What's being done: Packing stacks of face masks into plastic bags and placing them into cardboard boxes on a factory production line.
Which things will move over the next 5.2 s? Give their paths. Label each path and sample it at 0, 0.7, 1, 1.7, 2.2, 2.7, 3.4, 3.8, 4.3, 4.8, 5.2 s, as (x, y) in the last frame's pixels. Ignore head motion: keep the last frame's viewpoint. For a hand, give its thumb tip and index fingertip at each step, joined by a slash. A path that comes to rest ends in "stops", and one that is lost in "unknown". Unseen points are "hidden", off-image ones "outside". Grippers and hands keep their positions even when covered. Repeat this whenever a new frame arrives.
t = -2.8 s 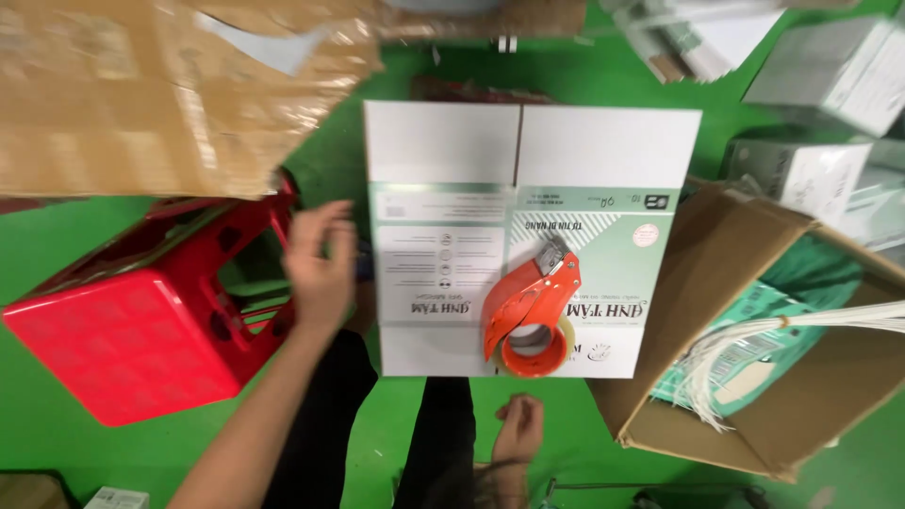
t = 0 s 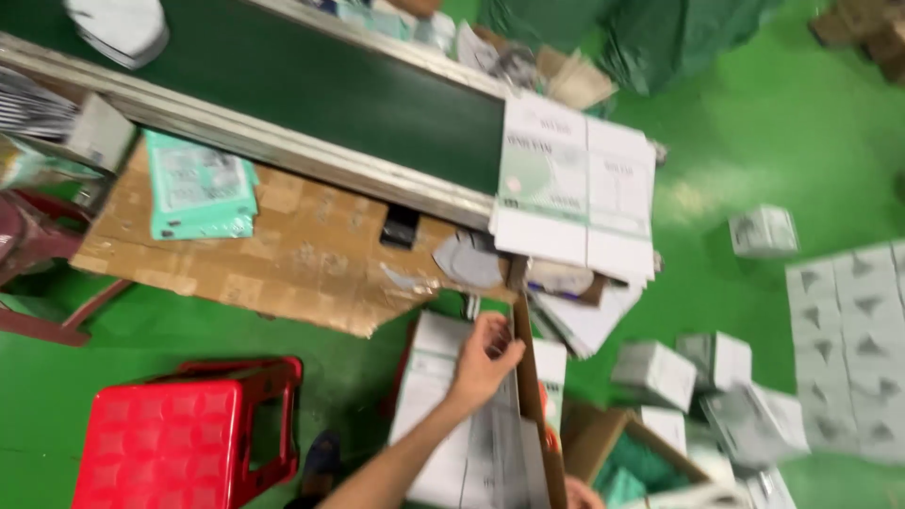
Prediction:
orange tape dispenser: (549, 421) hidden hidden (563, 383) (622, 390) (604, 394) (613, 404) (619, 408) (613, 410) (621, 413) (664, 385)
white and green cardboard box: (512, 424) (489, 410) (493, 411) (490, 380) (493, 377) (504, 369) (487, 367) (487, 367) (487, 367) (487, 367) (497, 373)
left hand: (514, 340)/(503, 320) (460, 375)/(470, 361) (431, 444)/(457, 405) (469, 380)/(474, 344) (459, 379)/(466, 341) (511, 384)/(504, 345) (539, 368)/(547, 373) (543, 368)/(550, 377) (540, 371)/(544, 384) (526, 374)/(536, 368) (529, 401)/(535, 367)
right hand: (572, 506)/(571, 477) (542, 392)/(564, 355) (543, 382)/(557, 353) (566, 400)/(570, 396) (642, 412)/(630, 403) (643, 387)/(625, 394) (649, 401)/(627, 405) (654, 407)/(633, 414) (648, 407)/(627, 414) (658, 405)/(634, 406) (708, 385)/(661, 369)

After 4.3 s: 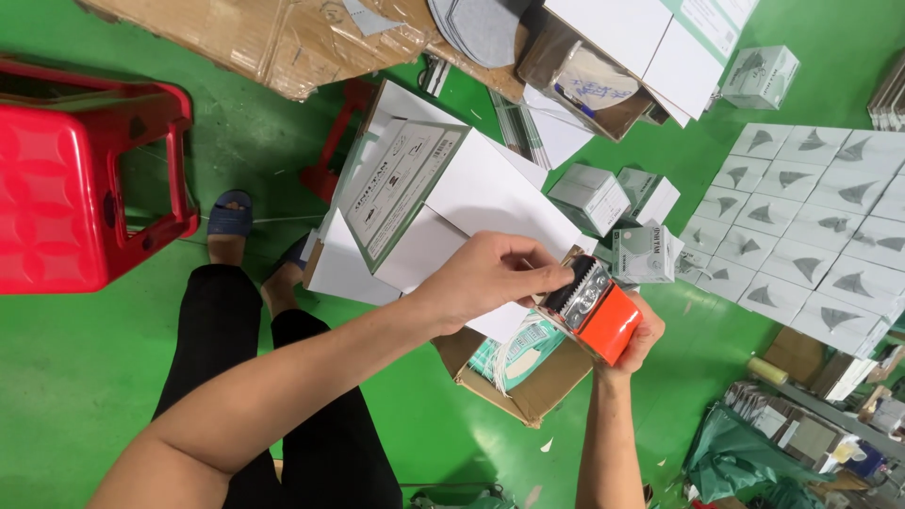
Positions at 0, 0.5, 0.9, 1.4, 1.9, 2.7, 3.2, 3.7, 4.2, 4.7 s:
orange tape dispenser: (597, 310) (597, 308) (672, 306) (635, 330) (569, 387) (536, 433) (539, 393) (590, 371) (598, 249) (583, 244)
white and green cardboard box: (452, 215) (452, 215) (458, 211) (468, 198) (468, 198) (468, 198) (468, 198) (468, 198) (491, 195) (449, 154)
left hand: (563, 274)/(555, 286) (542, 272)/(553, 263) (520, 295)/(548, 258) (607, 334)/(607, 273) (570, 347)/(581, 339) outside (616, 485)/(658, 485) (542, 295)/(636, 156) (499, 191)/(522, 158) (540, 166)/(518, 205)
right hand: (650, 330)/(606, 313) (650, 321)/(612, 303) (724, 323)/(677, 286) (686, 365)/(649, 298) (575, 463)/(583, 375) (506, 458)/(560, 440) (503, 448)/(543, 413) (573, 408)/(584, 371) (636, 265)/(617, 247) (623, 256)/(594, 246)

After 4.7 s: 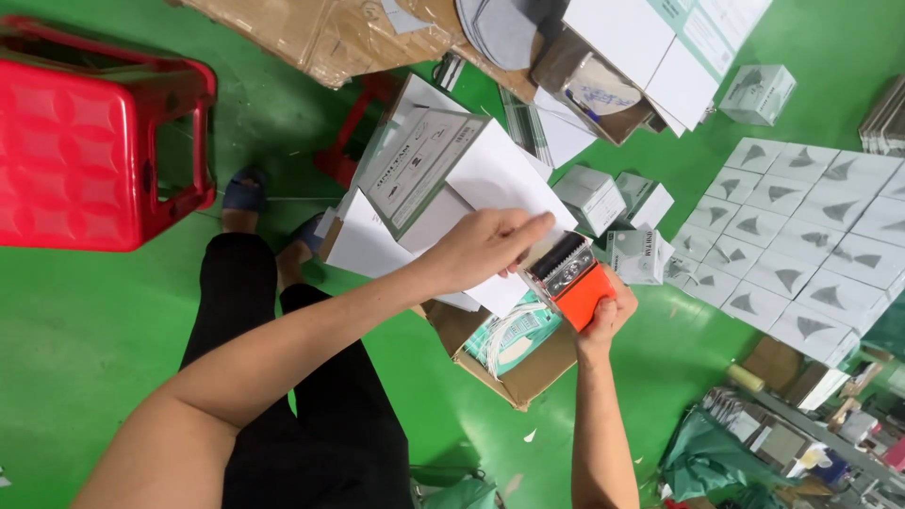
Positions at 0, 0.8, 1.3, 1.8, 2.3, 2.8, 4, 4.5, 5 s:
orange tape dispenser: (573, 283) (478, 218) (522, 272) (570, 311) (535, 257) hidden hidden hidden hidden
white and green cardboard box: (460, 198) (440, 188) (480, 218) (510, 231) (521, 250) (494, 275) (498, 253) (548, 302) (548, 302)
red plastic stool: (92, 141) (92, 141) (92, 141) (92, 141) (92, 141) (92, 141) (92, 141) (92, 141) (176, 199)
left hand: (540, 218)/(517, 246) (379, 171)/(353, 134) (416, 256)/(464, 162) (507, 296)/(549, 283) (489, 189)/(496, 154) (458, 249)/(463, 206) (500, 256)/(479, 184) (304, 184)/(315, 146) (170, 248)/(191, 217)
right hand: (607, 299)/(583, 284) (502, 224)/(512, 229) (562, 304)/(560, 289) (555, 327)/(574, 323) (514, 267)/(534, 258) (530, 317)/(532, 295) (495, 318)/(504, 306) (449, 349)/(439, 337) (303, 27)/(309, 1)

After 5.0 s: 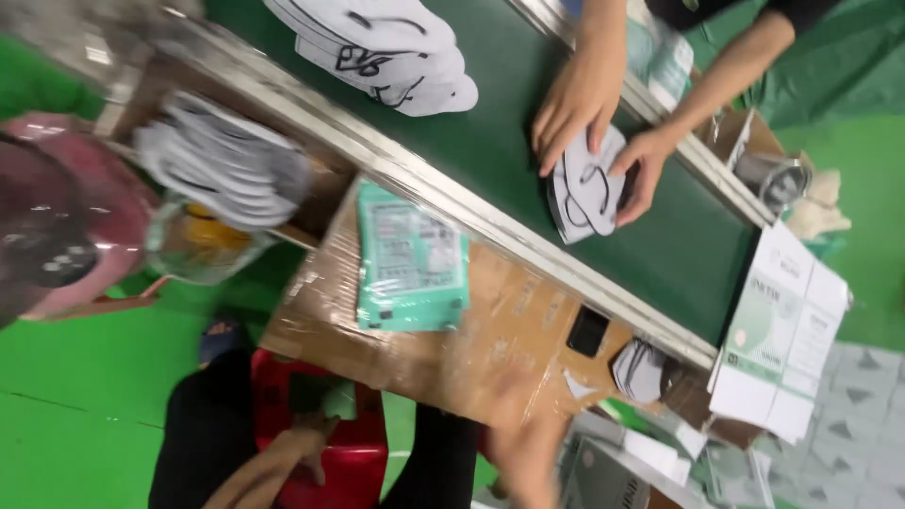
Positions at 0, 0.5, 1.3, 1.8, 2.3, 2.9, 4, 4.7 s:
red plastic stool: (325, 431) (364, 396) stops
stack of grey face masks: (587, 184) (656, 194) (594, 330) (516, 342) (510, 332) (533, 400) (524, 303) (497, 264)
teal plastic mask bag: (413, 262) (413, 262) (413, 262) (413, 262) (413, 262) (413, 262) (413, 262) (411, 203)
left hand: (320, 481)/(327, 438) (378, 452)/(387, 432) (565, 398)/(626, 357) (505, 381)/(512, 353) (487, 371)/(494, 343) (499, 392)/(524, 342) (398, 262)/(399, 253) (423, 266)/(420, 257)
right hand: (506, 381)/(509, 363) (623, 236)/(666, 193) (662, 441)/(645, 359) (522, 442)/(572, 387) (562, 394)/(573, 387) (532, 419)/(588, 378) (550, 305)/(548, 287) (518, 262)/(505, 248)

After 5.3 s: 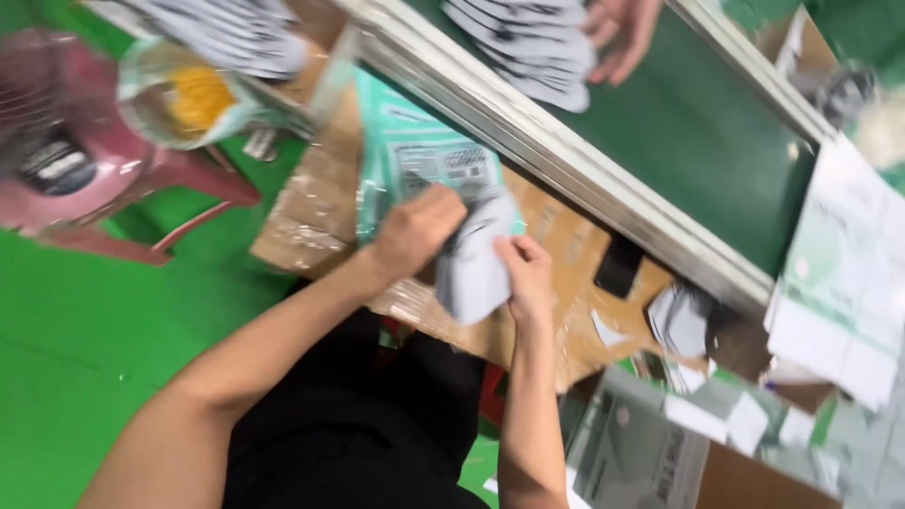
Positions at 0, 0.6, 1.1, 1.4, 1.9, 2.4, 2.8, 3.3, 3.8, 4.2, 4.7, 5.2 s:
pink electric fan: (57, 141) (57, 141) (57, 141) (57, 141) (57, 141) (57, 141) (57, 141) (22, 201) (126, 215) stops
stack of grey face masks: (477, 262) (519, 276) (538, 238) hidden hidden hidden hidden hidden hidden hidden hidden hidden
teal plastic mask bag: (445, 181) (511, 201) (530, 228) (509, 300) (533, 339) (574, 317) (571, 309) stops
stack of grey face masks: (523, 45) (523, 45) (523, 45) (523, 45) (523, 45) (523, 45) (523, 45) (523, 45) (523, 45) (574, 78) (555, 327) (516, 342)
left hand: (457, 228)/(458, 222) (508, 263)/(503, 244) (518, 344)/(517, 338) (561, 312)/(568, 290) (562, 299)/(557, 287) (542, 306)/(539, 290) (82, 258)/(47, 270) (69, 240)/(107, 226) (136, 272)/(162, 266) (474, 271)/(488, 227) (509, 294)/(541, 254) (488, 351)/(501, 290)
right hand: (501, 247)/(504, 240) (542, 266)/(576, 254) (545, 301)/(545, 288) (563, 327)/(591, 306) (615, 319)/(614, 316) (596, 309)/(597, 295) (573, 242)/(587, 219) (477, 247)/(485, 219) (601, 123)/(642, 98) (577, 75)/(626, 81) (590, 312)/(656, 264) (491, 345)/(569, 296)

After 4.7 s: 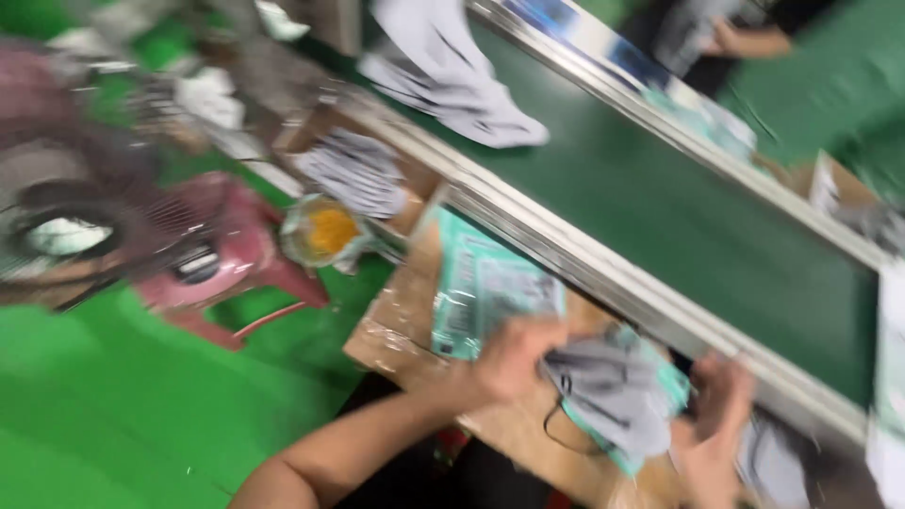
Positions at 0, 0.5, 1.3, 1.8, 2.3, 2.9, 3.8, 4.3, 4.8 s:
stack of grey face masks: (611, 389) (577, 419) (633, 453) (548, 421) (559, 408) (571, 365) hidden hidden hidden
teal plastic mask bag: (516, 300) (516, 300) (534, 335) (528, 336) (610, 349) (593, 352) (624, 463) (660, 435) (660, 435)
stack of grey face masks: (431, 64) (431, 64) (431, 64) (431, 64) (431, 64) (431, 64) (431, 64) (590, 190) (582, 356)
single grey face mask: (502, 124) (502, 124) (502, 124) (502, 124) (502, 124) (502, 124) (502, 124) (502, 124) (632, 193)
left hand: (567, 358)/(593, 319) (549, 432)/(561, 370) (523, 397)/(535, 384) (528, 394)/(539, 385) (557, 387)/(551, 358) (572, 466)/(573, 462) (599, 425)/(596, 421) (628, 238)/(653, 197) (562, 356)/(613, 338)
right hand: (650, 393)/(710, 346) (552, 429)/(629, 380) (646, 462)/(643, 452) (574, 411)/(573, 398) (591, 410)/(601, 406) (584, 428)/(576, 416) (644, 466)/(641, 463) (720, 446)/(766, 450) (677, 245)/(704, 236)

